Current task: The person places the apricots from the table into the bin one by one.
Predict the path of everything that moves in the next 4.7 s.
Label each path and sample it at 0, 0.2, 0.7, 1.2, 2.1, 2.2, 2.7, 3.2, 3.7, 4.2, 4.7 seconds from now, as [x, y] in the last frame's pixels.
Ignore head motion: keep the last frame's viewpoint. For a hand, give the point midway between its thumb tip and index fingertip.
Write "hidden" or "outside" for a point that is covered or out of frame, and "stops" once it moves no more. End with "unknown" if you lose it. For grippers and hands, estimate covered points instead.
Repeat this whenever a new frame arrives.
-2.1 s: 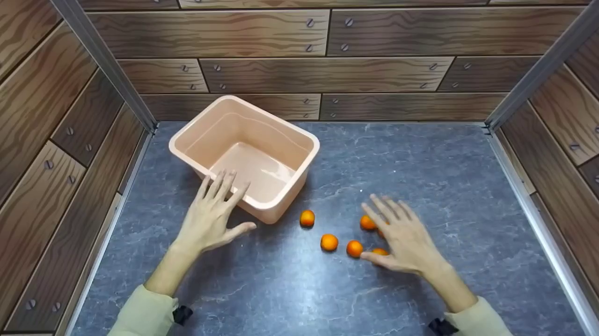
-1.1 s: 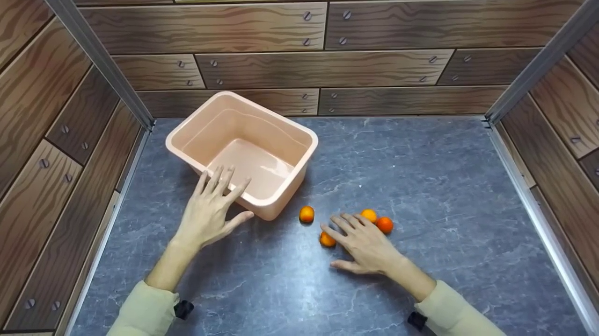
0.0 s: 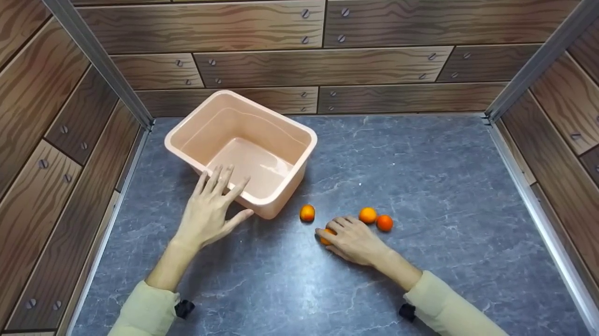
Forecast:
orange apricot: [327, 237] [327, 236] [324, 229] [322, 215] [302, 188] [299, 186] [286, 177] [280, 172] [279, 170] [287, 184] [287, 184]
right hand: [329, 242] [328, 241] [325, 234] [323, 221] [303, 194] [300, 191] [286, 180] [280, 173] [277, 169] [284, 168] [292, 177]

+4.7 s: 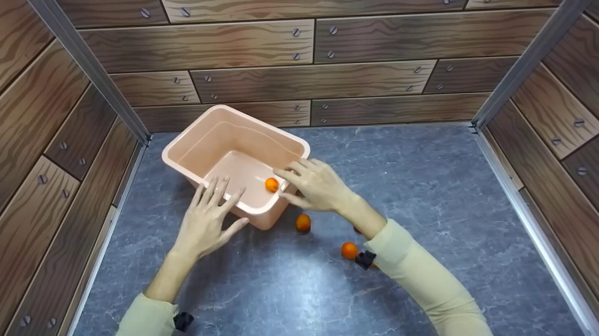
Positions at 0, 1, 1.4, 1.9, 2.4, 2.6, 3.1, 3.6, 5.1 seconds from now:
orange apricot: [302, 223] [302, 223] [302, 223] [302, 223] [302, 223] [302, 224] [302, 224] [304, 219] [308, 188]
right hand: [286, 187] [303, 212] [306, 218] [307, 224] [307, 225] [307, 226] [308, 229] [310, 223] [312, 191]

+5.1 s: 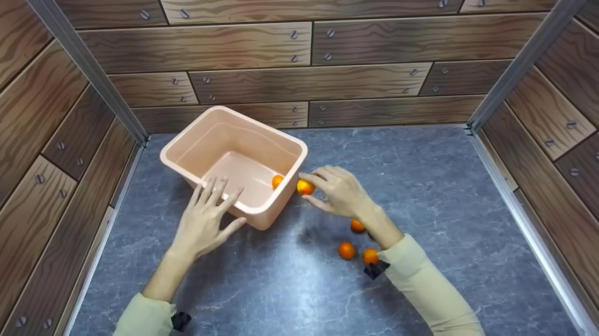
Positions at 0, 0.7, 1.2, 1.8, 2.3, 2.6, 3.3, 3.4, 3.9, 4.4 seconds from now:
orange apricot: [305, 186] [292, 181] [278, 178] [265, 179] [262, 180] [262, 181] [233, 154] stops
right hand: [310, 191] [297, 185] [284, 184] [272, 184] [269, 186] [268, 185] [274, 186] [276, 186] [283, 197] [296, 205]

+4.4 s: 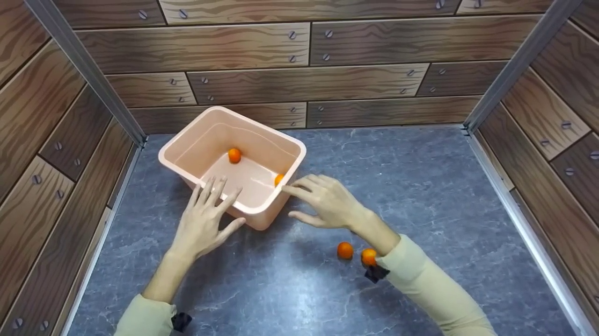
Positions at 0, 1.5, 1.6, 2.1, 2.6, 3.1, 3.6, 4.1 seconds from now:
orange apricot: [344, 250] [344, 250] [344, 250] [344, 250] [344, 250] [343, 249] [338, 247] [333, 242]
right hand: [295, 205] [340, 245] [341, 246] [346, 250] [348, 252] [347, 252] [343, 249] [337, 245]

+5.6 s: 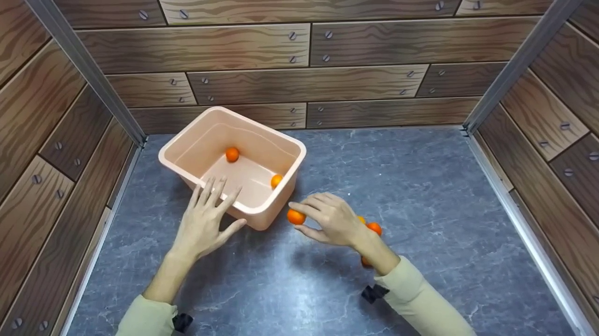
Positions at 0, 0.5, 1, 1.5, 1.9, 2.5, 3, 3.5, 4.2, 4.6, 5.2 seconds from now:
orange apricot: [296, 216] [279, 207] [265, 197] [262, 185] [262, 180] [202, 179] stops
right hand: [301, 219] [285, 211] [271, 202] [268, 190] [269, 185] [271, 183] [279, 188] [291, 199] [314, 212] [327, 214] [344, 221]

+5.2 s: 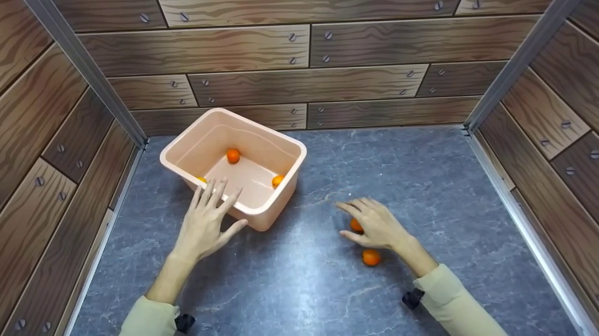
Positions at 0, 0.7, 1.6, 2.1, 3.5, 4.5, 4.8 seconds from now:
orange apricot: [358, 225] [358, 225] [356, 223] [347, 217] [294, 193] [268, 180] [266, 179]
right hand: [345, 221] [354, 223] [358, 227] [347, 220] [296, 198] [272, 184] [269, 184]

